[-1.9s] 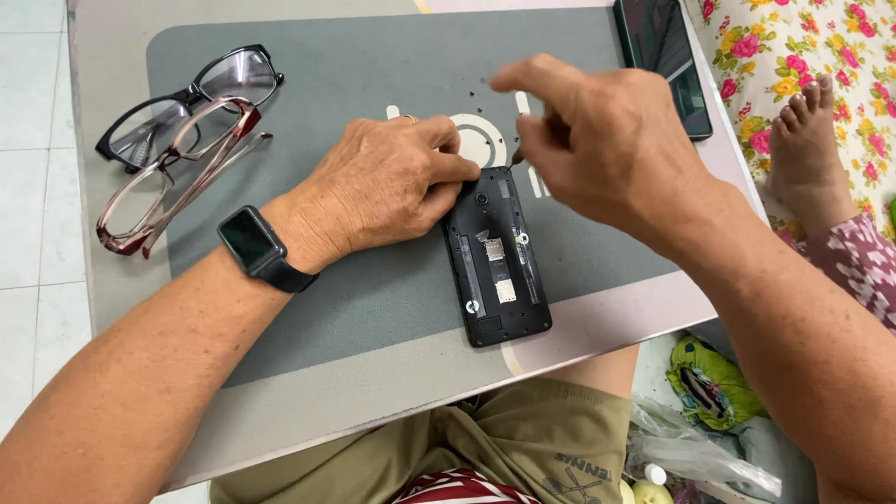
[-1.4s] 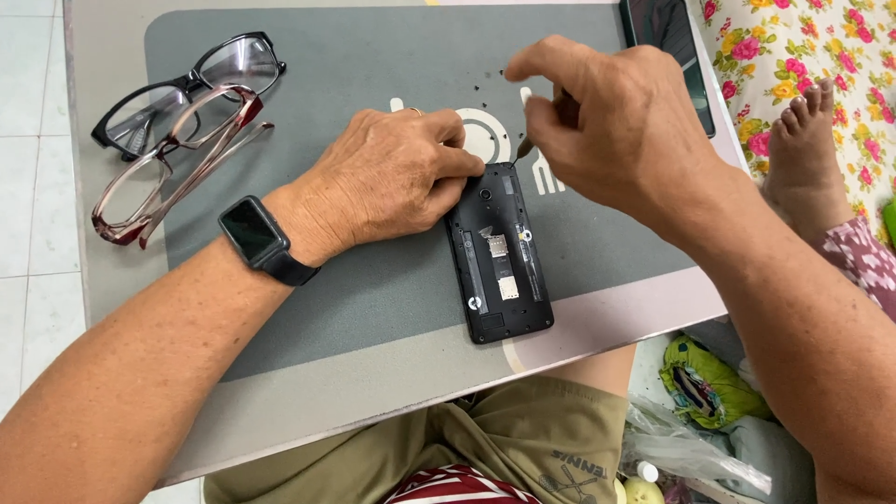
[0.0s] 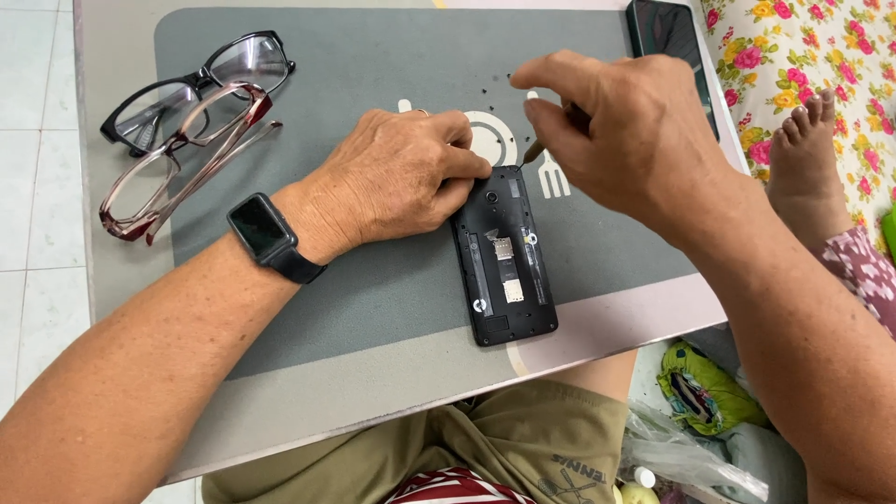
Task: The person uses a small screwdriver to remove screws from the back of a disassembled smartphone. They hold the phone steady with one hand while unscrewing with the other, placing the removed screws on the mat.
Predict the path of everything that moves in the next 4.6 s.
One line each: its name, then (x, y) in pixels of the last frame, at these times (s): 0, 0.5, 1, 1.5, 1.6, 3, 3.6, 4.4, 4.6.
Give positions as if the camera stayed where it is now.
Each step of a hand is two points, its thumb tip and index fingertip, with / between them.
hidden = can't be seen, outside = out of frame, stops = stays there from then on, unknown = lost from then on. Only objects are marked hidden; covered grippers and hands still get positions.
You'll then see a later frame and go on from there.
right hand: (540, 102)/(520, 81) (549, 118)/(508, 60) (554, 116)/(515, 81) (532, 114)/(522, 80) (546, 111)/(521, 79) (542, 135)/(499, 100) (558, 131)/(507, 96) (549, 133)/(503, 89) (551, 117)/(515, 80)

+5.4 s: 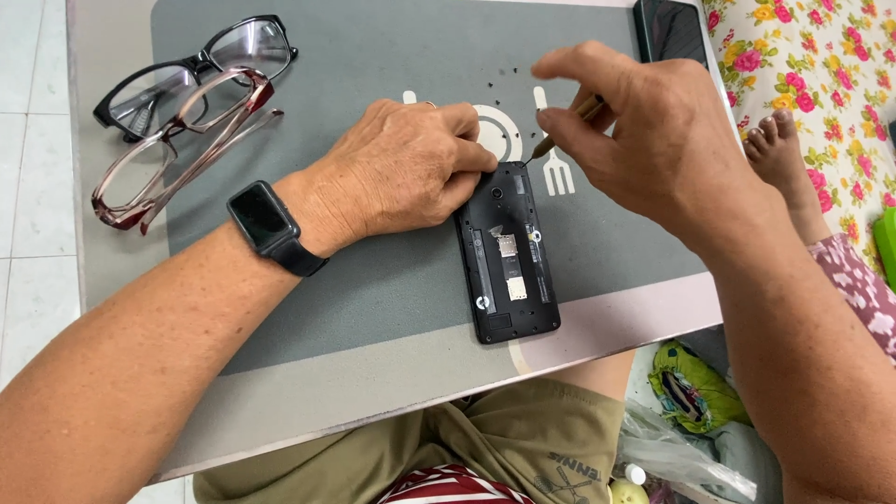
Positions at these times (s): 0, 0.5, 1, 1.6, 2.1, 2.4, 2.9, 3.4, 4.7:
small brass screwdriver: (552, 140) (548, 139) (551, 139) (548, 139) (553, 140) (566, 119) (550, 139) stops
right hand: (551, 116)/(535, 71) (541, 111)/(533, 71) (560, 97)/(550, 86) (569, 111)/(537, 68) (548, 98)/(548, 94) (532, 142)/(544, 35) (553, 90)/(546, 72) (549, 93)/(546, 87) (554, 101)/(532, 61)

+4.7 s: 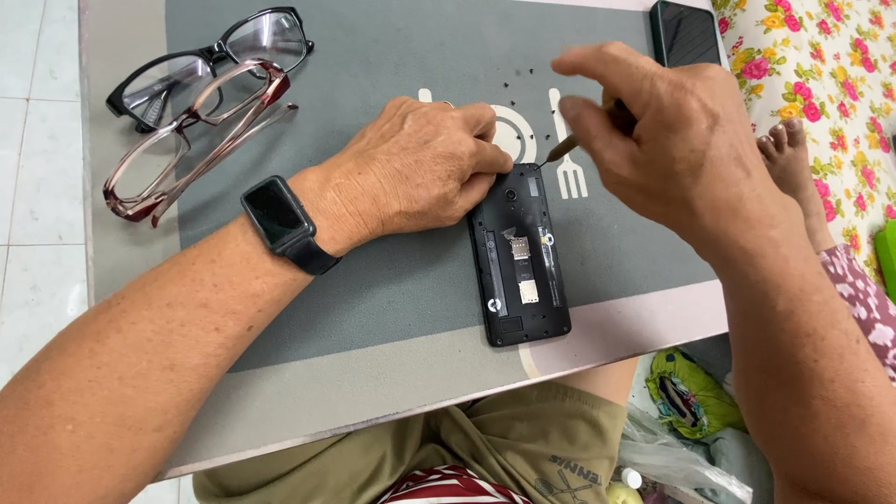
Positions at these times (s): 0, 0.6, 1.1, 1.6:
left hand: (492, 170)/(495, 177) (493, 170)/(491, 184) (485, 166)/(483, 185) (452, 128)/(489, 134)
right hand: (579, 104)/(558, 63) (597, 117)/(558, 66) (591, 107)/(568, 86) (583, 110)/(571, 58)

